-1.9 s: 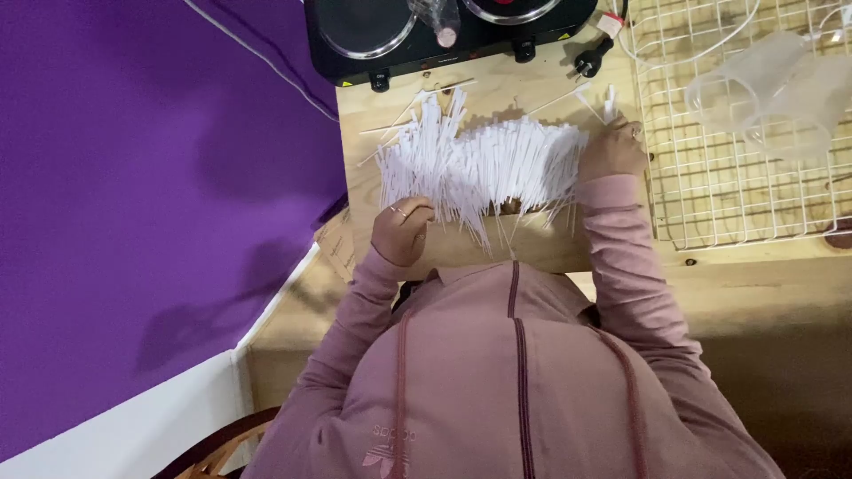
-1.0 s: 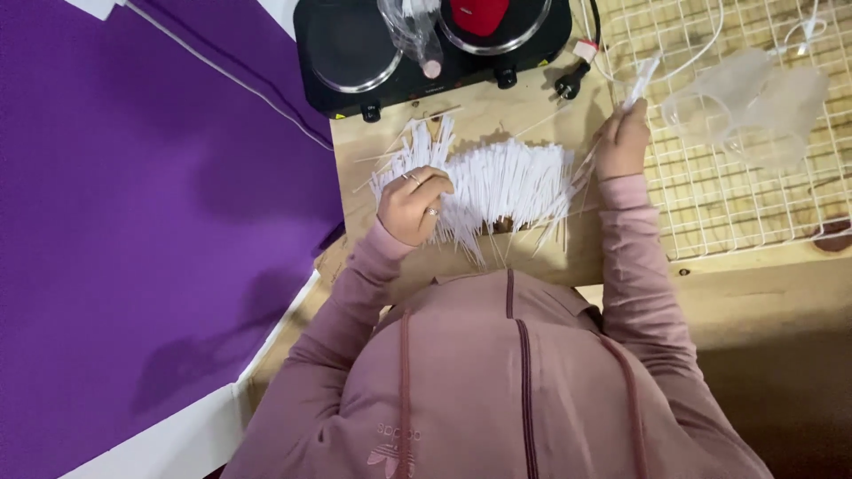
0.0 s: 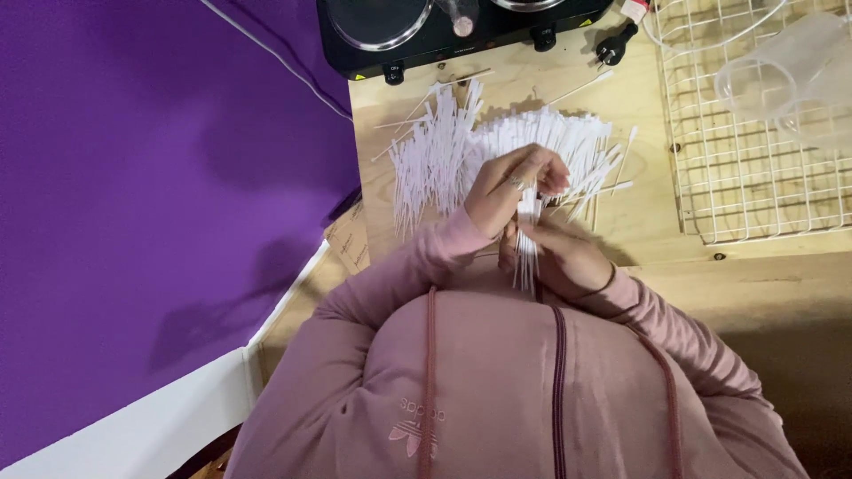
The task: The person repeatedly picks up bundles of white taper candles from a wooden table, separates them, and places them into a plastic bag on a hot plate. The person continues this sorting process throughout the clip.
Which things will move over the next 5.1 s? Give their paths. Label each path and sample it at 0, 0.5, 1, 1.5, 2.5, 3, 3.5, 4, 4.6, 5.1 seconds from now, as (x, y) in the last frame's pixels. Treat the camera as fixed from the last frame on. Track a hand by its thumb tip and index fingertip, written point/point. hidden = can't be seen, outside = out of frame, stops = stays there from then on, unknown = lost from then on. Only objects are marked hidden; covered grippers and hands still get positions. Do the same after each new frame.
bundle of thin white candles: (527, 226) (541, 215) (526, 256) (534, 266) (590, 277) (666, 277) (723, 275) (686, 234) (630, 213) (596, 239)
left hand: (540, 150)/(563, 175) (534, 198)/(565, 180) (436, 111)/(437, 98) (464, 76)/(468, 64) (561, 306)/(562, 304) (580, 210)/(574, 204) (576, 176)/(572, 180) (578, 191)/(570, 186) (595, 232)/(588, 219) (583, 177)/(633, 181)
right hand: (517, 214)/(504, 209) (530, 212)/(524, 240) (497, 277)/(500, 290) (504, 267)/(524, 299) (561, 270)/(549, 274) (645, 259)/(623, 277) (703, 257)/(682, 267) (657, 214)/(648, 221) (593, 199)/(586, 219) (573, 229)/(568, 253)

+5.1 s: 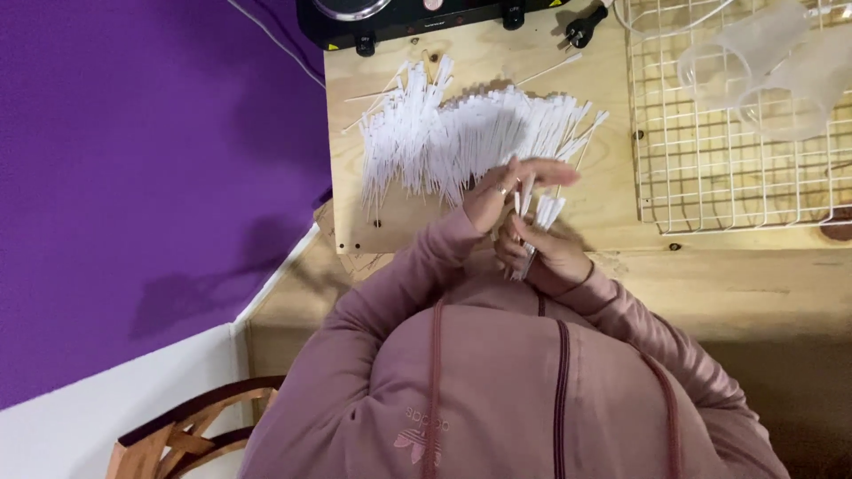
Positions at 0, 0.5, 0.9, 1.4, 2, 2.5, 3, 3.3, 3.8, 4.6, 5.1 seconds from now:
bundle of thin white candles: (541, 222) (574, 203) (583, 220) (538, 216) (586, 218) (593, 218) (547, 207) (549, 207) (531, 210) (531, 246) (514, 237)
left hand: (530, 161)/(581, 168) (470, 155)/(480, 148) (485, 199)/(485, 203) (492, 231)/(490, 235) (511, 237)/(508, 233) (509, 219)/(505, 221) (506, 161)/(511, 155) (517, 113)/(539, 99) (503, 248)/(509, 249) (451, 209)/(449, 208) (454, 234)/(449, 232)
right hand: (518, 211)/(512, 234) (550, 199)/(556, 231) (554, 209)/(557, 242) (518, 208)/(493, 214) (570, 200)/(551, 206) (578, 200)/(557, 207) (527, 191)/(509, 212) (523, 198)/(514, 203) (500, 189)/(486, 192) (522, 231)/(502, 239) (496, 223)/(484, 228)

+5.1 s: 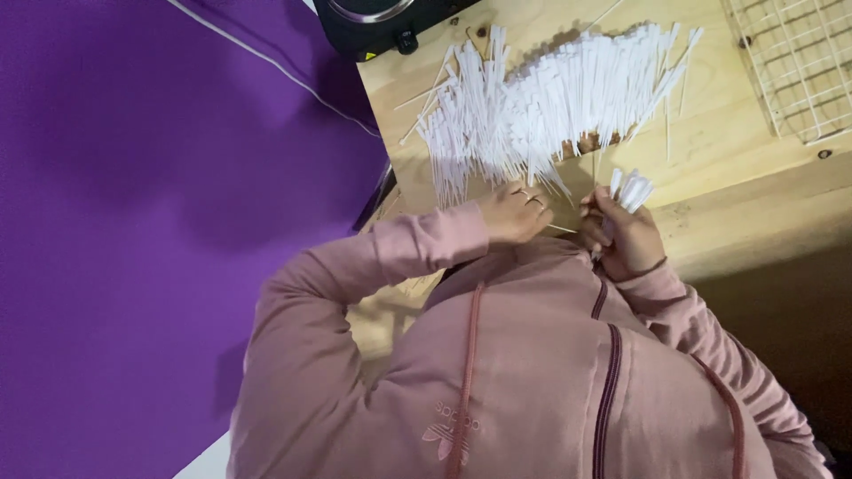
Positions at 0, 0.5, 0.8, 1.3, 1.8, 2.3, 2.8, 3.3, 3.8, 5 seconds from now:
bundle of thin white candles: (628, 196) (606, 179) (660, 156) (684, 128) (672, 112) (629, 156) (631, 179) (592, 156) (577, 118) outside
left hand: (549, 214)/(538, 214) (589, 230)/(593, 223) (499, 43)/(478, 28) (488, 17)/(452, 33) (506, 24)/(498, 38) (622, 140)/(610, 133) (687, 125)/(714, 139) (608, 141)/(601, 134) (570, 85)/(562, 95) outside
right hand: (603, 187)/(587, 197) (587, 182)/(574, 187) (638, 147)/(632, 170) (652, 124)/(653, 154) (639, 109)/(630, 135) (602, 153)/(600, 184) (581, 208)/(580, 190) (573, 174)/(563, 159) (589, 123)/(587, 110) outside

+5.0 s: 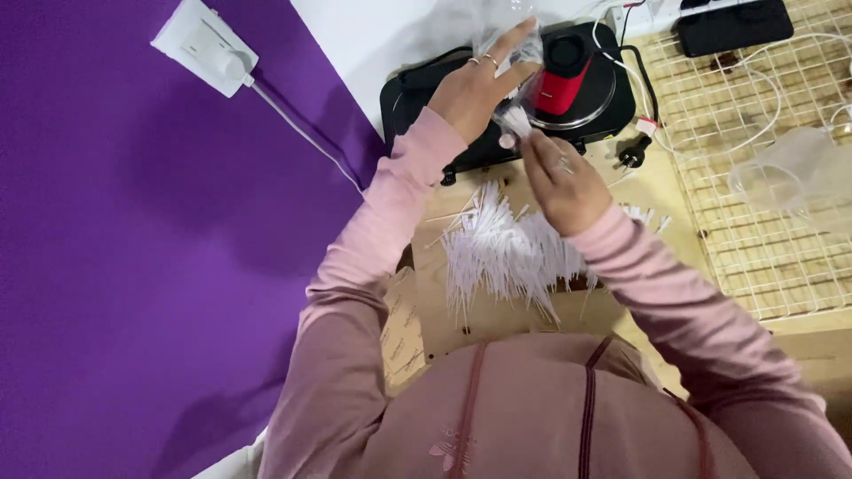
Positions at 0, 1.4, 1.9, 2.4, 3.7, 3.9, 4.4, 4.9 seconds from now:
bundle of thin white candles: hidden hidden hidden (455, 202) (601, 293) (598, 295) (603, 287) (614, 265)
clear plastic bag: (507, 53) (528, 126) stops
left hand: (476, 90)/(528, 70) (446, 171)/(449, 172) (438, 220)/(436, 197) (436, 213)/(434, 202) (599, 311)/(597, 310) (594, 331)/(593, 323) (477, 226)/(479, 227) (489, 262)/(502, 242)
right hand: (534, 158)/(525, 141) (612, 232)/(580, 220) (671, 330)/(663, 313) (632, 346)/(620, 321) (597, 298)/(590, 289) (592, 300)/(593, 311) (595, 285)/(587, 299) (610, 263)/(604, 275)

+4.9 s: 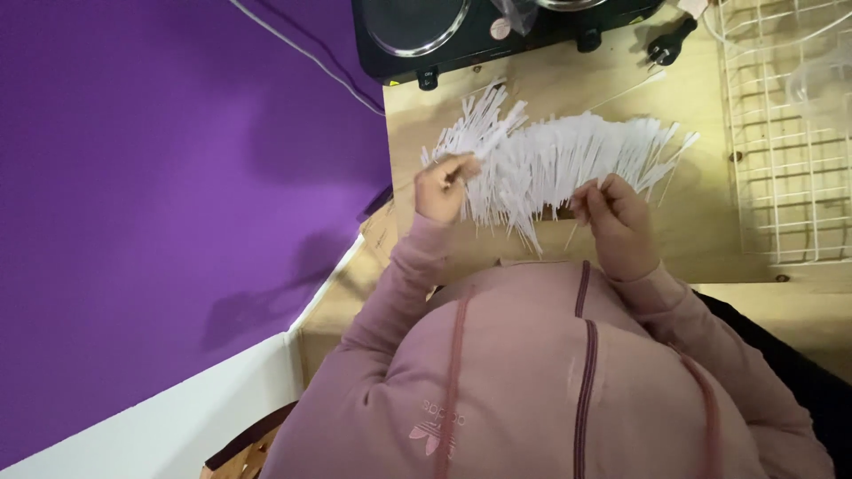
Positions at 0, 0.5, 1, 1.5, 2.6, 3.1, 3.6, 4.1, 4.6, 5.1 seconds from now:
bundle of thin white candles: (595, 189) (581, 199) (570, 218) (585, 218) (603, 198) (560, 213) (562, 233) (606, 215) (704, 249) (690, 237)
left hand: (465, 179)/(478, 157) (566, 214)/(574, 210) (548, 156)/(588, 144) (474, 125)/(475, 117) (519, 118)/(520, 125) (554, 204)/(553, 185) (571, 136)/(637, 162) (603, 163)/(596, 158) (556, 167)/(546, 163) (552, 176)/(549, 161)
right hand: (591, 186)/(582, 201) (582, 176)/(565, 200) (563, 215)/(554, 236) (571, 224)/(576, 252) (568, 193)/(564, 201) (539, 218)/(558, 238) (525, 247)/(532, 273) (583, 211)/(592, 245) (664, 230)/(675, 271) (652, 218)/(632, 228)

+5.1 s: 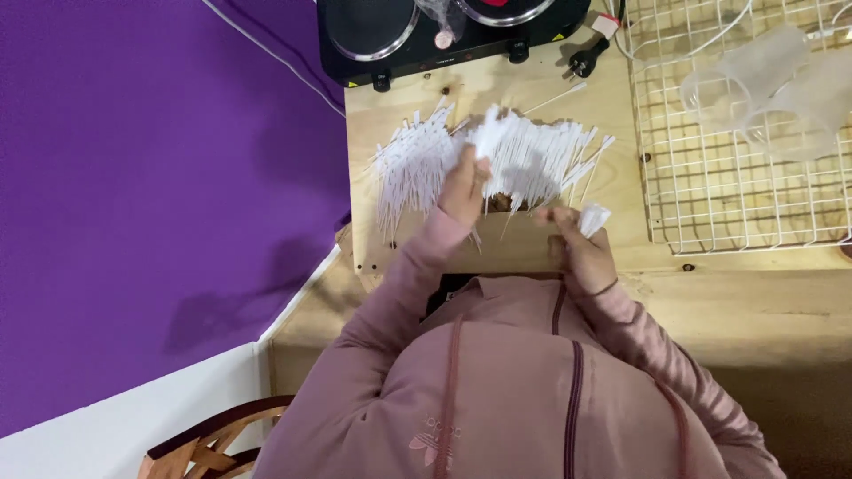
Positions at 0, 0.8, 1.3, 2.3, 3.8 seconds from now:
bundle of thin white candles: (591, 222) (504, 225) (503, 234) (509, 227) (513, 245)
left hand: (482, 171)/(480, 158) (484, 144)/(524, 154) (495, 163)/(534, 176) (499, 204)/(520, 176) (514, 270)/(534, 262)
right hand: (560, 205)/(544, 215) (487, 221)/(479, 238) (480, 228)/(488, 242) (477, 239)/(485, 214) (492, 239)/(497, 234)

